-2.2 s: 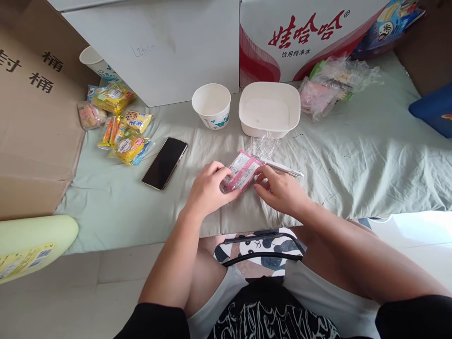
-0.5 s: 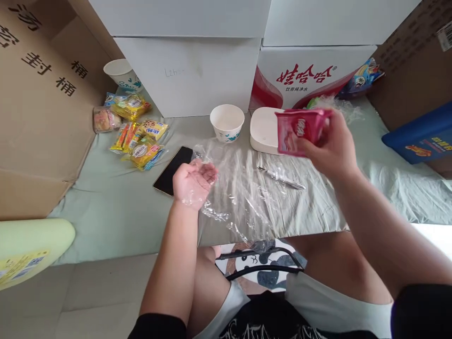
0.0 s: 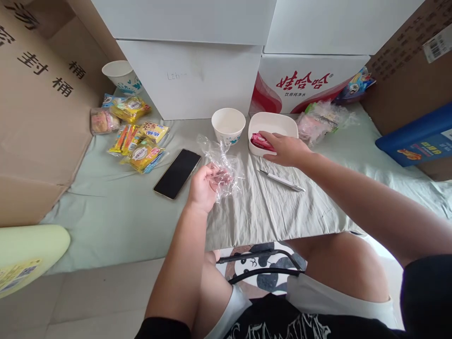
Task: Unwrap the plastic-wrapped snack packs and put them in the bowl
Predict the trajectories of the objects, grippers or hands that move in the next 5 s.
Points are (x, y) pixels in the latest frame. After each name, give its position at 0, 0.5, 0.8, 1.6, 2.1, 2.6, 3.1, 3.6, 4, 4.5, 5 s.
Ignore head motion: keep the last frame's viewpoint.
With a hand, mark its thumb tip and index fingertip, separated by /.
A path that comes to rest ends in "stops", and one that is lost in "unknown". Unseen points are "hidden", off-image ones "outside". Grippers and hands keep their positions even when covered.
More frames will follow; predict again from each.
pink Nabati wafer pack: (262, 142) (276, 150) stops
clear plastic wrap sheet: (221, 168) (218, 167) (208, 165) (263, 182) (267, 178) (270, 183) (274, 192) (286, 258) (269, 207) (268, 194) (278, 217)
white paper cup with blue print: (228, 126) (228, 126) (230, 129) (238, 133) stops
left hand: (214, 170)/(211, 170) (214, 169)/(209, 171) (203, 166)/(198, 172) (228, 174)/(223, 180) (238, 169)/(230, 171) (232, 179)/(222, 176) (233, 182)/(222, 184) (261, 194)/(248, 193) (229, 161)/(232, 165) (261, 183)/(250, 174) (265, 193)/(261, 196)
right hand: (264, 154)/(259, 134) (254, 135)/(245, 125) (239, 142)/(234, 144) (291, 180)/(293, 187) (300, 172)/(293, 186) (311, 187)/(315, 170) (324, 193)/(327, 198) (283, 204)/(266, 199) (277, 200)/(281, 205) (276, 193)/(279, 193) (293, 191)/(292, 199)

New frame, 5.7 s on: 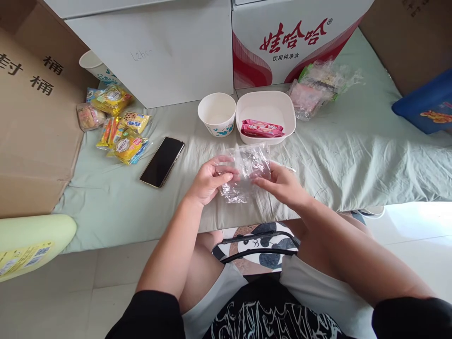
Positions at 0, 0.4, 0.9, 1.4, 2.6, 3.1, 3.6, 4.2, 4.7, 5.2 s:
clear plastic wrap sheet: (242, 173) (246, 175) (246, 167) (258, 173) hidden hidden hidden hidden hidden hidden
small pink-orange snack pack: (305, 98) (305, 98) (305, 98) (305, 98) (305, 98) (305, 98) (305, 98) (318, 104) (332, 107) (260, 155)
clear plastic wrap sheet: (309, 98) (309, 98) (309, 98) (309, 98) (309, 98) (309, 98) (309, 98) (319, 106) (332, 110) (264, 170)
left hand: (237, 176)/(231, 160) (234, 176)/(236, 168) (228, 168)/(221, 155) (260, 180)/(257, 172) (217, 118)/(218, 113) (241, 83)/(238, 83) (290, 105)/(291, 81) (304, 99)/(316, 85) (328, 106)/(329, 95) (267, 136)/(261, 138)
right hand: (251, 178)/(255, 176) (259, 174)/(255, 172) (262, 170)/(269, 155) (258, 177)/(261, 179) (264, 165)/(259, 163) (263, 165)/(259, 163) (267, 159)/(262, 152) (268, 158)/(262, 152) (269, 159)/(263, 155) (283, 182)/(283, 151)

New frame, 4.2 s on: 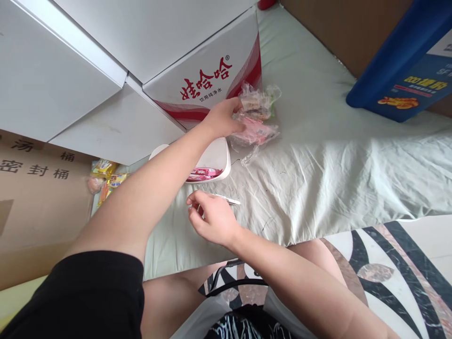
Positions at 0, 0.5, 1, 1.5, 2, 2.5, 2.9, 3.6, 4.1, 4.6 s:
small pink-orange snack pack: (254, 130) (263, 133) (162, 224) (194, 211) (188, 215) (190, 216) (191, 214) (196, 221) (185, 220) (194, 221)
clear plastic wrap sheet: (256, 131) (265, 135) (173, 234) (196, 211) (193, 218) (192, 224) (192, 225) (196, 221) (187, 217) (195, 219)
left hand: (237, 131)/(238, 117) (255, 135)/(252, 125) (139, 223)/(168, 203) (179, 220)/(183, 197) (175, 214)/(185, 205) (169, 216)/(187, 209) (176, 216)/(191, 211) (183, 266)/(193, 213) (177, 219)/(182, 213) (188, 224)/(188, 204)
right hand: (192, 212)/(185, 208) (188, 215)/(183, 212) (195, 242)/(191, 210) (196, 223)/(197, 218) (195, 244)/(183, 226) (197, 237)/(191, 230) (191, 239)/(184, 233) (194, 225)/(195, 212) (183, 243)/(184, 215) (190, 240)/(186, 213)

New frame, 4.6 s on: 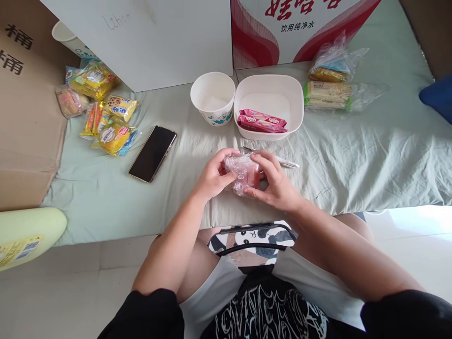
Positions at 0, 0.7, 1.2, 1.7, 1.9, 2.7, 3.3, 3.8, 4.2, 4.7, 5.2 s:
small pink-orange snack pack: (244, 173) (244, 175) (243, 173) (222, 156) (222, 154) (205, 147) (233, 169) (243, 176) (242, 177) (242, 179) (245, 179)
clear plastic wrap sheet: (242, 171) (243, 169) (243, 169) (218, 154) (219, 153) (201, 147) (234, 170) (238, 180) (237, 177) (232, 179) (225, 181)
slim silver utility knife: (278, 160) (278, 160) (278, 160) (266, 161) (266, 159) (262, 171) (272, 168) stops
left hand: (243, 174)/(238, 153) (244, 172)/(240, 173) (243, 176)/(241, 166) (218, 154)/(210, 155) (220, 154)/(206, 152) (197, 147)/(182, 138) (224, 166)/(220, 148) (194, 162)/(196, 154) (213, 165)/(211, 167) (203, 147)/(198, 155) unknown
right hand: (243, 190)/(242, 161) (244, 181)/(239, 169) (248, 173)/(245, 171) (270, 165)/(265, 158) (270, 165)/(264, 162) (259, 173)/(262, 183) (262, 179)/(254, 157) (295, 162)/(290, 158) (255, 201)/(254, 180) (243, 213)/(237, 212) (248, 186)/(241, 165)

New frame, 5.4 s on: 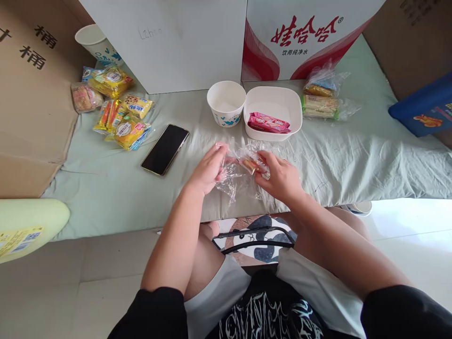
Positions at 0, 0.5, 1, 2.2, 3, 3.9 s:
small pink-orange snack pack: (254, 166) (271, 161) (300, 104) (288, 112) stops
clear plastic wrap sheet: (239, 169) (236, 174) (252, 172) (231, 193) (224, 192) (239, 174)
left hand: (231, 144)/(227, 154) (219, 146)/(218, 155) (227, 145)/(226, 155) (237, 166)/(230, 174) (198, 153)/(192, 144) (217, 188)/(223, 191)
right hand: (258, 173)/(255, 157) (263, 166)/(263, 160) (287, 97)/(301, 90) (263, 179)/(258, 178) (264, 214)/(257, 219) (266, 179)/(262, 165)

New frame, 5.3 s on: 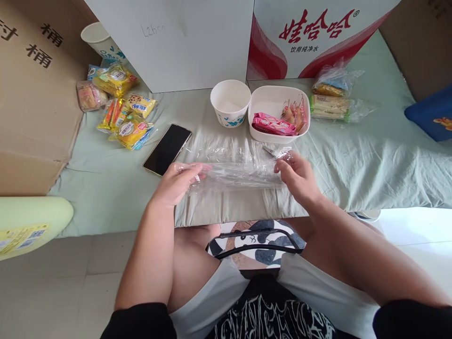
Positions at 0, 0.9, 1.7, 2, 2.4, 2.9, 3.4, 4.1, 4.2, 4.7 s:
clear plastic wrap sheet: (240, 169) (242, 180) (256, 177) (260, 175) (261, 175) (261, 178) (257, 185) (246, 180) (247, 178) (250, 178)
left hand: (206, 168)/(202, 173) (208, 165)/(212, 149) (205, 141)/(219, 134) (239, 182)/(255, 145) (254, 177)/(252, 143) (250, 166)/(246, 158) (239, 157)/(234, 160) (238, 162)/(237, 153) (241, 167)/(238, 152) (232, 161)/(235, 162)

